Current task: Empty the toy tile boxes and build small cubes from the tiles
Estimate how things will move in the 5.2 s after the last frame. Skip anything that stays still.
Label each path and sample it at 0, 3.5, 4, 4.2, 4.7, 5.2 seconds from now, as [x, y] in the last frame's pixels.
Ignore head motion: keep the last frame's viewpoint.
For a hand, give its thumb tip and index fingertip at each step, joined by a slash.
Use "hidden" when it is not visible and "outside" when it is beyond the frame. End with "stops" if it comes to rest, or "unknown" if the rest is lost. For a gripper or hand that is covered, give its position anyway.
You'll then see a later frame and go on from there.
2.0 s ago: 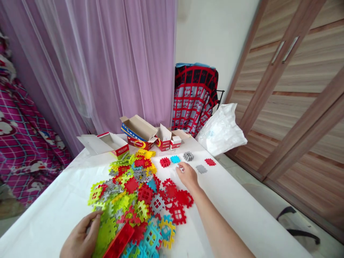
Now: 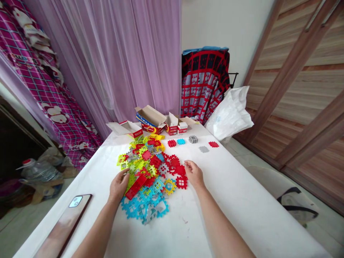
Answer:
solid red square tile: [181, 171] [213, 143] stops
right hand: [186, 167]/[183, 162] [212, 146]/[219, 142] stops

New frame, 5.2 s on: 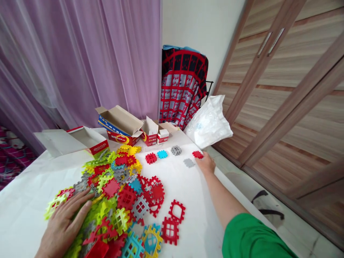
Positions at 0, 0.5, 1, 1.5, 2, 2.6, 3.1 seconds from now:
solid red square tile: [157, 192] [157, 192] [157, 192] [157, 192] [157, 192] [157, 192] [170, 180]
left hand: [90, 206]/[94, 195] [90, 205]/[94, 197] [90, 206]/[94, 198] [91, 205]/[94, 198] [69, 209]/[75, 199] [49, 246]/[64, 232] [58, 243]/[68, 231]
right hand: [197, 158]/[201, 153] [197, 158]/[202, 153] [197, 158]/[201, 153] [197, 159]/[200, 153] [203, 169]/[202, 164] [161, 203]/[157, 191] [175, 180]/[171, 177]

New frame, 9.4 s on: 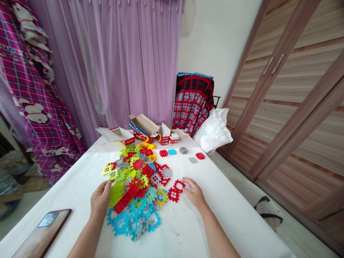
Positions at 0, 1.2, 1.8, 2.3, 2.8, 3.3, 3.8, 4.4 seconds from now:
red tile with arched hole: [179, 186] [185, 177] [183, 176] [185, 172] [166, 152] stops
left hand: [112, 181]/[114, 181] [115, 182]/[117, 183] [116, 182]/[118, 183] [117, 181]/[119, 182] [118, 182]/[119, 183] [121, 179]/[120, 184] stops
right hand: [184, 188]/[181, 183] [187, 182]/[187, 175] [188, 182]/[186, 174] [184, 175]/[189, 169] [165, 154]/[172, 150] [163, 154]/[169, 149] stops

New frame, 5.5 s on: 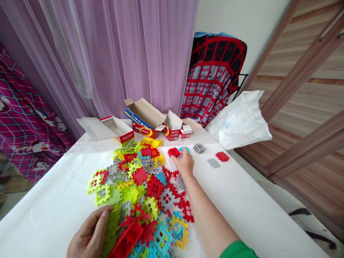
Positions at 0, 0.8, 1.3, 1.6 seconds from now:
right hand: [173, 156]/[181, 148] [173, 155]/[181, 148] [187, 151]/[188, 150] [191, 173]/[189, 170]

